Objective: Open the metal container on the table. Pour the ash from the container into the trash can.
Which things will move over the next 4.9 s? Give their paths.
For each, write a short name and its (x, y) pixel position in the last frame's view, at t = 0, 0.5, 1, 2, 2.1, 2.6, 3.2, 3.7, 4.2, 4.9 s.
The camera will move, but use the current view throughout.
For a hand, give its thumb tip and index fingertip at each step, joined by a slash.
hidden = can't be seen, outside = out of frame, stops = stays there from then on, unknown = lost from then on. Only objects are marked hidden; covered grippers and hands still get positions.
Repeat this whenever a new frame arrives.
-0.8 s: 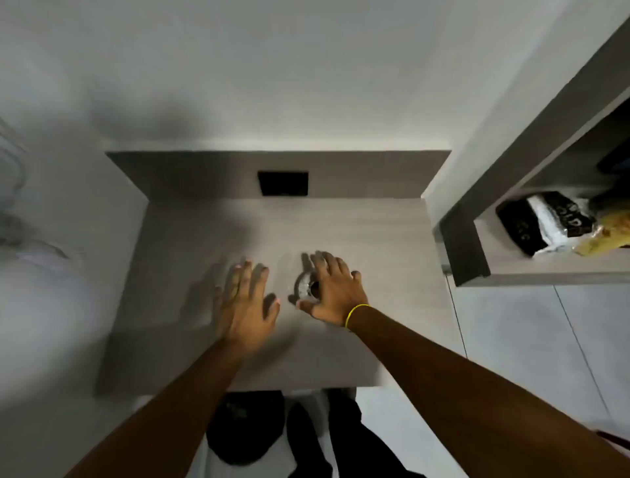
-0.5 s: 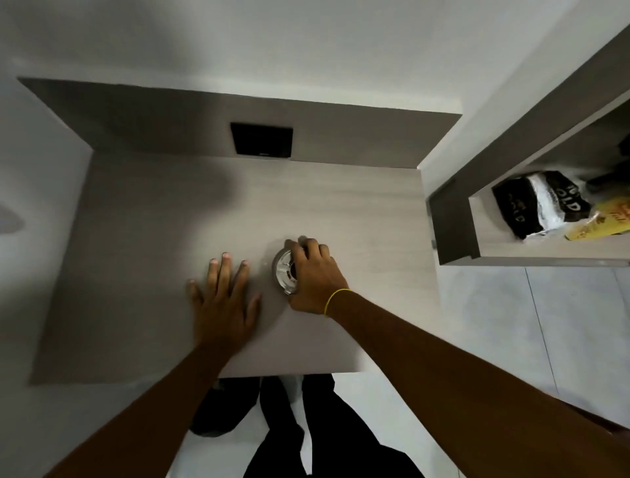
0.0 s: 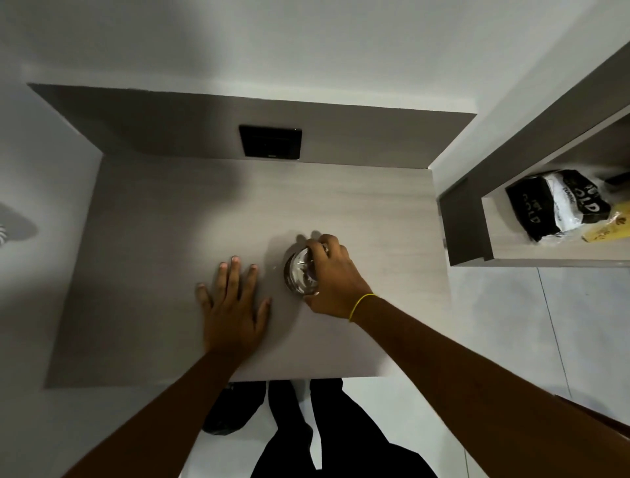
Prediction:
round metal lid with center hole: (311, 268) (374, 271) stops
round metal ashtray bowl: (307, 272) (307, 272) (307, 272) (187, 333) (163, 371) (190, 412) (210, 396) (209, 395) (212, 397) (214, 401)
left hand: (265, 299)/(250, 267) (262, 300)/(246, 270) (264, 299)/(248, 268) (176, 372)/(133, 344) (154, 410)/(115, 384) (175, 459)/(149, 445) (214, 439)/(201, 433) (216, 440)/(203, 432) (218, 441)/(204, 434) (211, 443)/(188, 429)
right hand: (308, 300)/(310, 244) (362, 297)/(381, 245) (346, 268)/(347, 250) (216, 335)/(198, 331) (196, 372)/(175, 366) (209, 412)/(185, 385) (236, 392)/(220, 390) (224, 387)/(202, 384) (224, 390)/(200, 386) (224, 397)/(212, 385)

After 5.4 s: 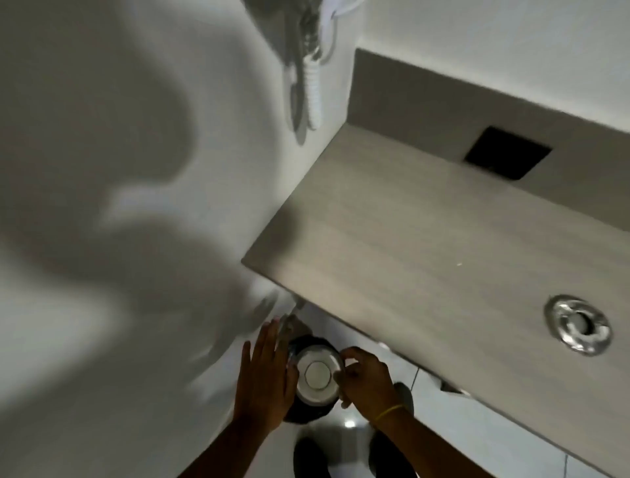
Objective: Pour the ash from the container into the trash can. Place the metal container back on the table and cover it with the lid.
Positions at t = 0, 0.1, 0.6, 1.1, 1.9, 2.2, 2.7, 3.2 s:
round metal lid with center hole: (580, 324) (580, 324) (580, 324) (580, 324) (581, 325) (586, 322) (521, 285) (509, 288)
round metal ashtray bowl: (318, 375) (333, 366) (474, 296) (511, 286) stops
left hand: (292, 361)/(288, 328) (308, 341)/(305, 311) (430, 286)/(425, 251) (476, 271)/(473, 239) (465, 287)/(460, 259) stops
right hand: (339, 377)/(336, 367) (357, 369)/(354, 360) (512, 312)/(516, 310) (551, 296)/(553, 285) (575, 339)/(575, 293) (569, 328)/(585, 285) (520, 295)/(538, 261) (497, 295)/(511, 257)

